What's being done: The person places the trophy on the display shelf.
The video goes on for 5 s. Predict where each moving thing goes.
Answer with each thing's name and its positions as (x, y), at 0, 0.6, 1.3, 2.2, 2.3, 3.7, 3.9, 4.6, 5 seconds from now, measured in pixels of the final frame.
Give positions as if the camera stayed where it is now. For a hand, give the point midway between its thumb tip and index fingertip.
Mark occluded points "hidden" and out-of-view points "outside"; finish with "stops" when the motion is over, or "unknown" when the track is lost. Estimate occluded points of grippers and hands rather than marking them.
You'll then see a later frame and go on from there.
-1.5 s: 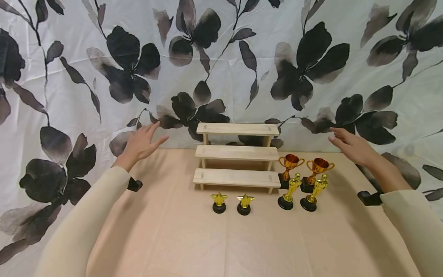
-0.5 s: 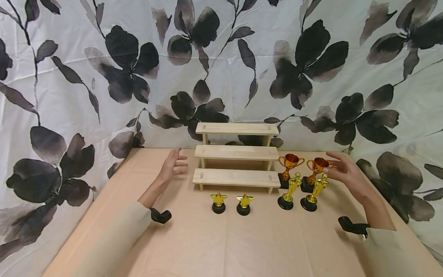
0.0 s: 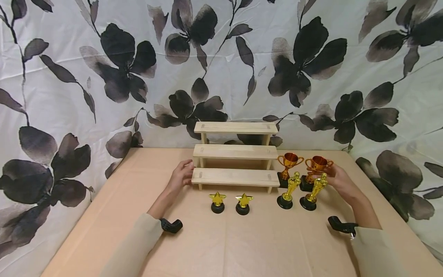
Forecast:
gold cup trophy with black base: (314, 171) (314, 171) (313, 168) (314, 166) (315, 164) (320, 154) (321, 152) (325, 142) (323, 134)
left hand: (196, 162) (203, 169) (207, 173) stops
right hand: (320, 168) (316, 170) (313, 167) (315, 164) (315, 163) (320, 154) (322, 151) (325, 142) (324, 135)

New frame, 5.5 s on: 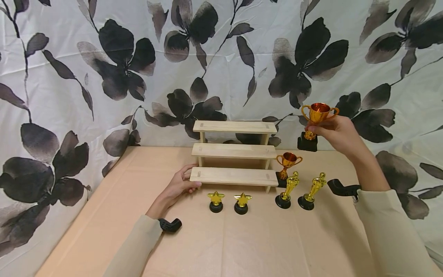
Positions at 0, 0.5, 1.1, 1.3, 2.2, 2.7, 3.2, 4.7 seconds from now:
gold cup trophy with black base: (314, 125) (299, 116) (284, 105) (279, 105) (259, 104) (243, 105) (229, 107) (217, 110)
right hand: (314, 125) (300, 115) (284, 105) (281, 105) (260, 102) (246, 104) (233, 108) (220, 111)

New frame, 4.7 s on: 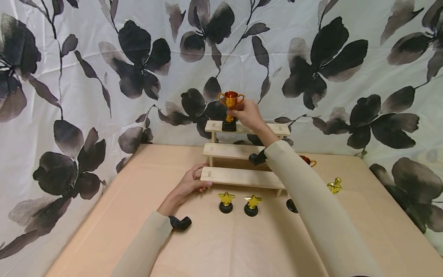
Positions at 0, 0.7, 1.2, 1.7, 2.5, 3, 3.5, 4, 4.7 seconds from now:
right hand: (234, 110) (233, 108) (233, 107) (233, 108) (233, 111) (243, 106) (255, 110) (276, 124) (324, 143)

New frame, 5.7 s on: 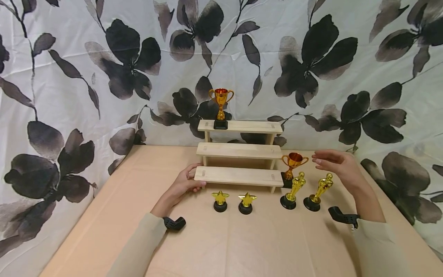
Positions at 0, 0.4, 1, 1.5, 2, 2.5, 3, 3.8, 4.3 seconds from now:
gold cup trophy with black base: (291, 168) (291, 168) (291, 168) (292, 169) (294, 170) (296, 170) (296, 168) (301, 162) (307, 159)
right hand: (322, 157) (310, 165) (301, 170) (298, 170) (298, 171) (299, 171) (300, 168) (306, 163) (310, 159)

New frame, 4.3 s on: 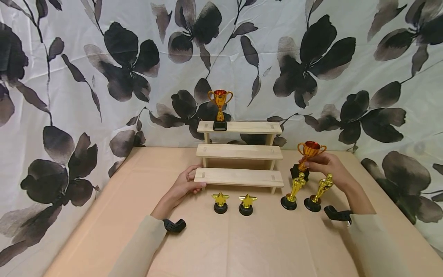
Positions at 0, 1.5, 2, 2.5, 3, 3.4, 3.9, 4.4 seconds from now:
gold cup trophy with black base: (306, 160) (306, 135) (298, 123) (287, 117) (281, 113) (276, 112) (268, 111) (262, 110)
right hand: (310, 160) (311, 136) (301, 124) (291, 118) (285, 114) (279, 113) (271, 112) (265, 112)

